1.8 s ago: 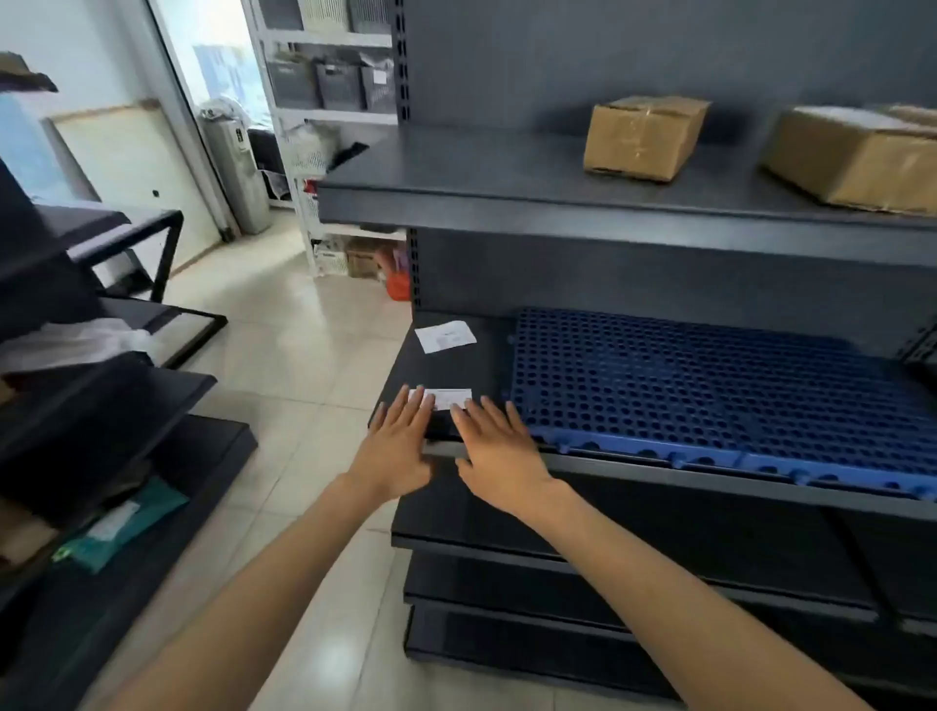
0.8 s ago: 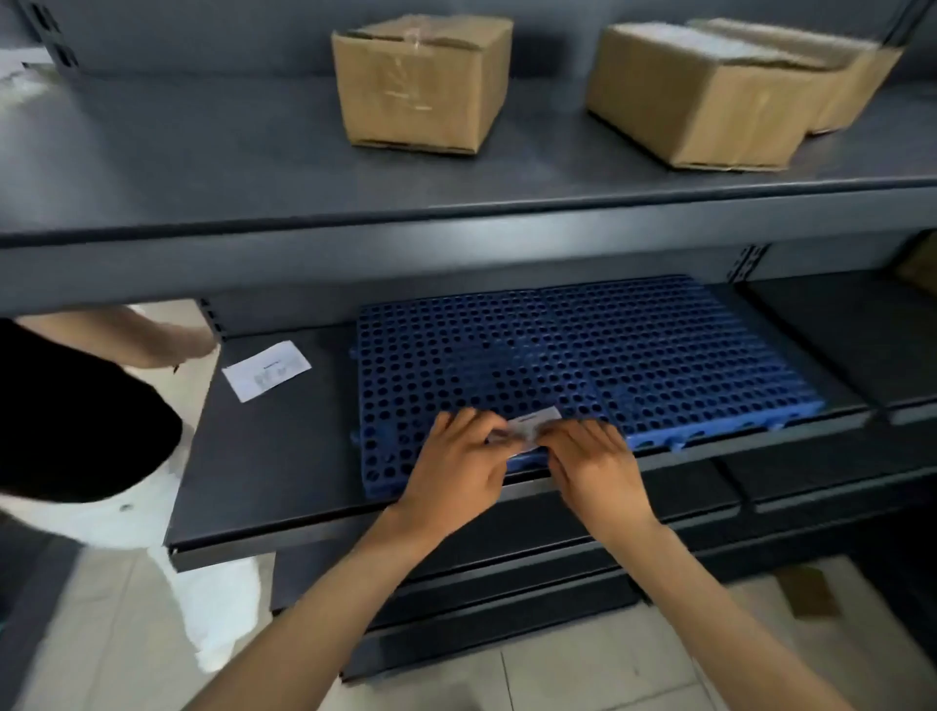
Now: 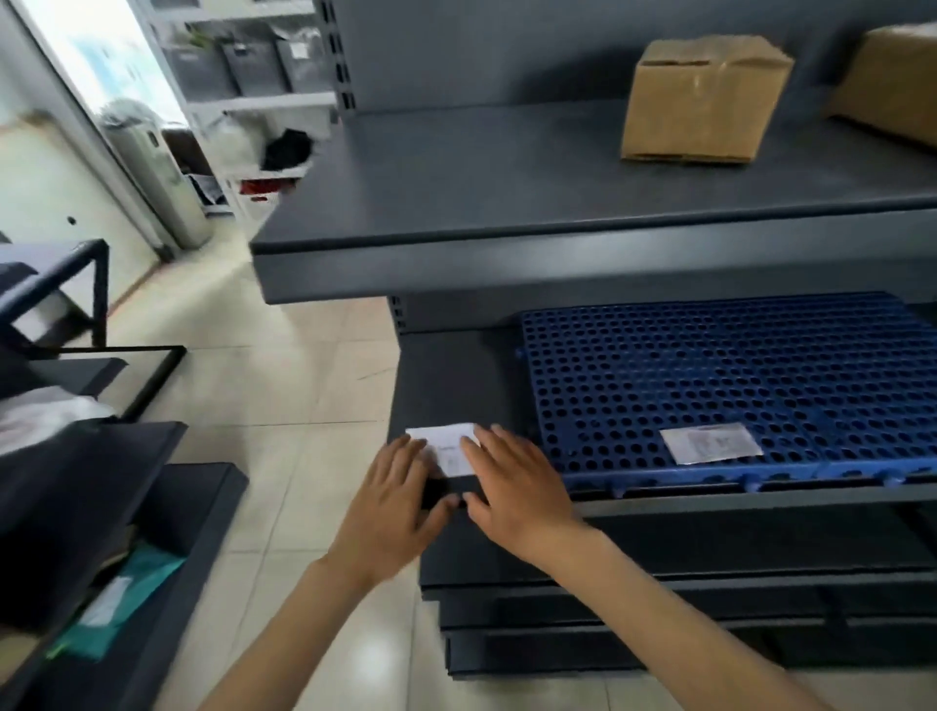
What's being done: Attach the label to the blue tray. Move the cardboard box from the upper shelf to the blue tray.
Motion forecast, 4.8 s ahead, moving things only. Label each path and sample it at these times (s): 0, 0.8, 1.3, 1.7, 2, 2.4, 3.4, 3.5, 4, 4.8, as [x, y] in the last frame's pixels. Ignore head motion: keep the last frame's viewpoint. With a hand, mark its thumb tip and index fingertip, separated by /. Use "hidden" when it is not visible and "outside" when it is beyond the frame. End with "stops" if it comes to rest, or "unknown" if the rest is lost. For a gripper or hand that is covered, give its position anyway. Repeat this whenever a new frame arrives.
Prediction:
creased white paper label: [447, 447] [740, 450] [893, 418] outside stops
small plain cardboard box: [704, 98] [704, 98] [704, 98] [704, 98] [704, 98] [699, 91] [892, 109] [930, 132] [746, 454] [564, 338]
small cardboard box with shipping label: [893, 85] [893, 85] [893, 85] [893, 85] [893, 85] [893, 85] outside outside outside [614, 336]
left hand: [453, 498]/[434, 463] [735, 475]/[753, 459] outside outside outside [747, 106]/outside outside outside [874, 621]/[869, 512] [583, 364]/[570, 320]
right hand: [467, 489]/[465, 433] [799, 488]/[779, 465] outside outside outside [876, 107]/outside outside outside outside [612, 353]/[613, 322]

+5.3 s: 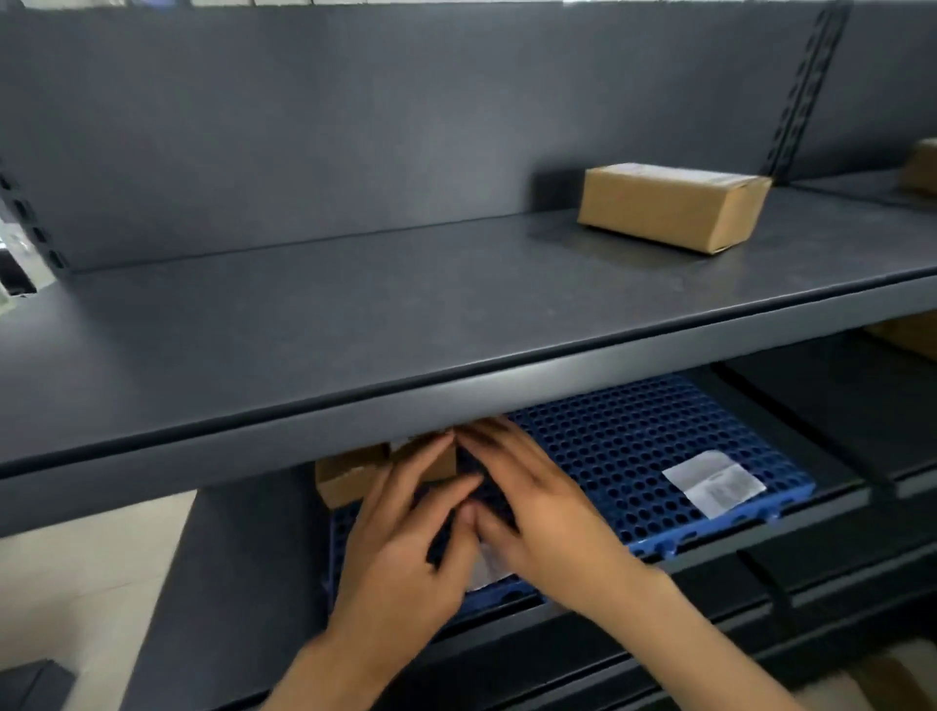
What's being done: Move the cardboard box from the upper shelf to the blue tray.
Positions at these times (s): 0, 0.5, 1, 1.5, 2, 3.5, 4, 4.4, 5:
small cardboard box with yellow-cornered label: [674, 207] [681, 202] [647, 201] [612, 541] [513, 438] [496, 432] [498, 423] stops
small cardboard box with yellow-cornered label: [921, 167] [921, 167] [921, 167] [921, 167] [921, 167] [921, 167] [921, 167] [921, 167] outside
left hand: [470, 503]/[478, 464] [815, 219]/[814, 131] [815, 261]/[786, 182] outside/[869, 625] [542, 510]/[521, 427] [475, 478]/[459, 409] outside outside outside
right hand: [463, 499]/[454, 425] [780, 252]/[776, 162] [792, 258]/[772, 175] outside/[865, 653] [559, 488]/[546, 438] [522, 458]/[504, 411] outside outside outside

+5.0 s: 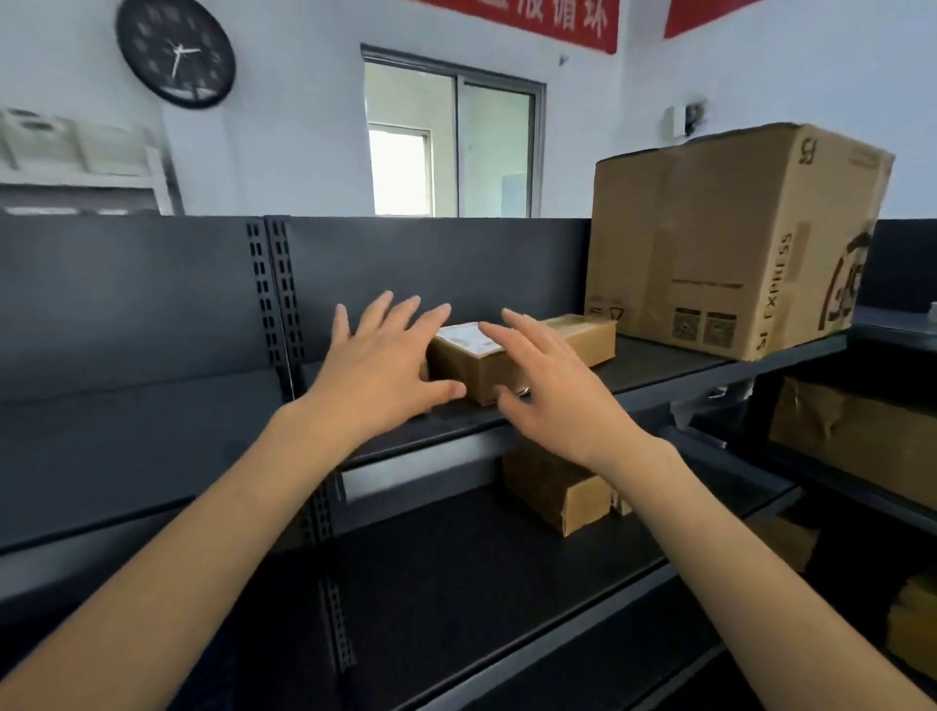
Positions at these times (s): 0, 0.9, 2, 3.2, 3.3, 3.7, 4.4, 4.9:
small cardboard box with yellow-cornered label: [384, 366] [398, 356] outside outside outside outside stops
left hand: [468, 383]/[447, 295] [471, 391]/[429, 330] unknown
right hand: [497, 390]/[485, 320] [470, 383]/[465, 340] unknown

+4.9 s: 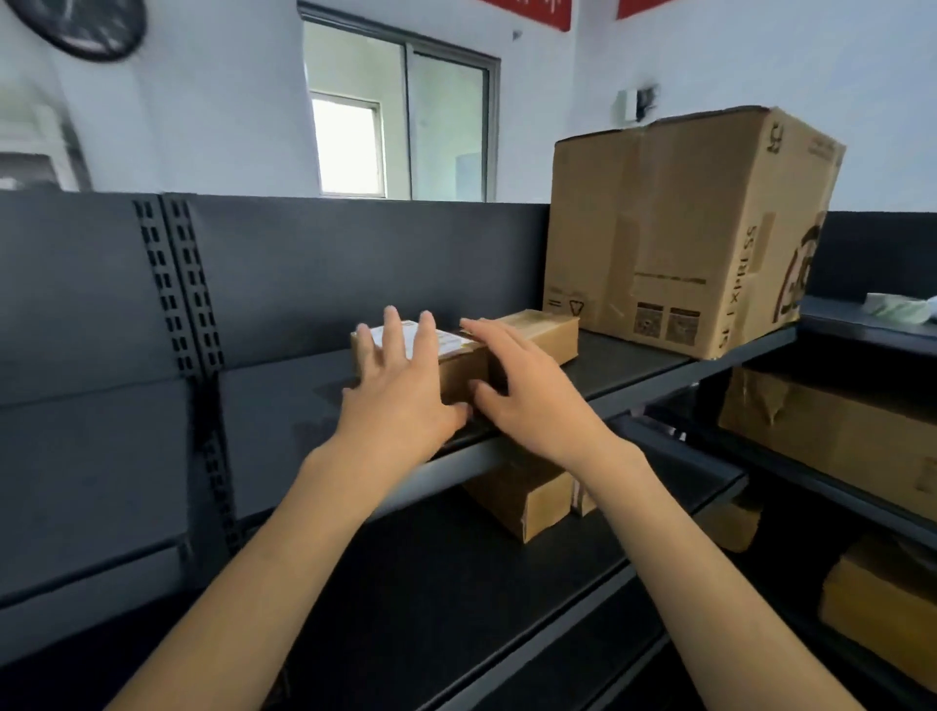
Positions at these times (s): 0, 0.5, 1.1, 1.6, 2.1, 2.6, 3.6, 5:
small cardboard box with shipping label: [432, 359] [361, 342] hidden hidden outside outside outside hidden
left hand: [471, 396]/[426, 305] [418, 387]/[414, 323] unknown
right hand: [470, 383]/[464, 317] [422, 385]/[395, 324] unknown

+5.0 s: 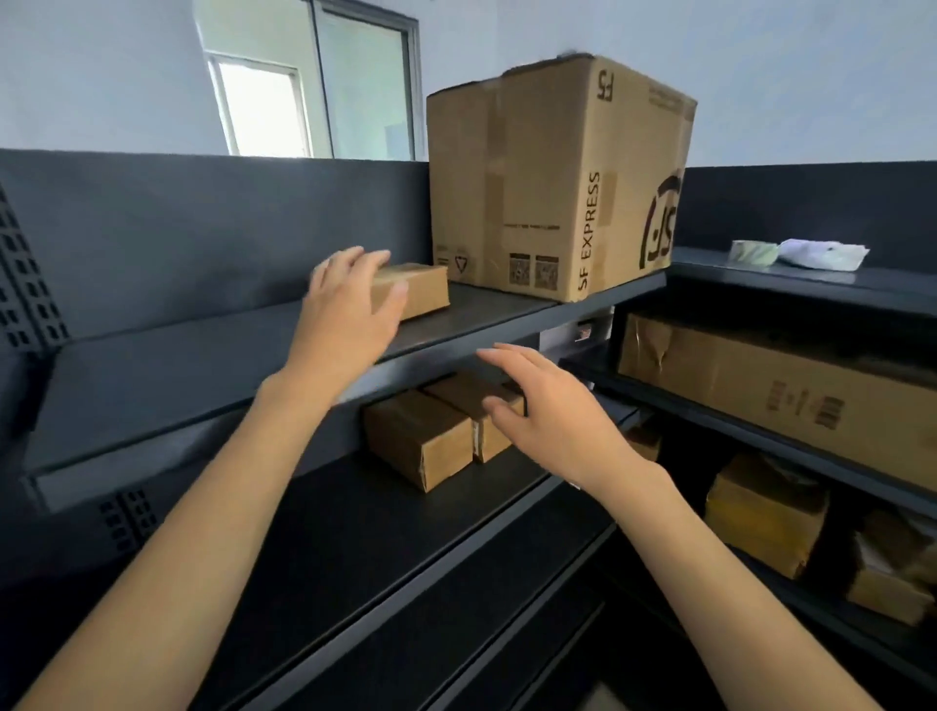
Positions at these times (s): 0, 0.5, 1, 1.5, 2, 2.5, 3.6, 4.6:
small plain cardboard box: [410, 290] [465, 279] [258, 316] hidden hidden outside outside outside
left hand: [400, 284]/[381, 255] [474, 304]/[469, 272] [308, 379]/[258, 324] unknown
right hand: [484, 398]/[477, 341] [473, 311]/[466, 253] [311, 393]/[266, 302] unknown

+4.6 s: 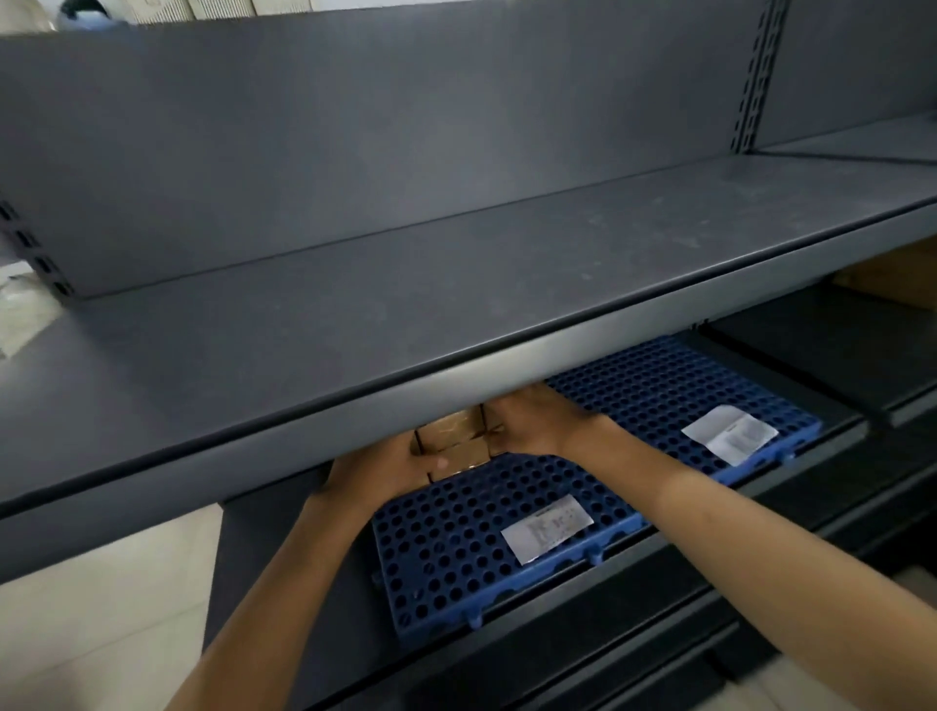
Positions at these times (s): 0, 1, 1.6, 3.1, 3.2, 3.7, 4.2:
small plain cardboard box: [496, 415] [515, 389] stops
larger taped brown cardboard box: [896, 276] [896, 276] [896, 276] [895, 297] [887, 300] [862, 366] [708, 372]
left hand: [453, 459]/[428, 405] [550, 390]/[527, 355] outside outside outside outside [847, 394]/[835, 344]
right hand: [483, 436]/[462, 380] [559, 407]/[553, 353] outside outside outside outside [847, 387]/[814, 332]

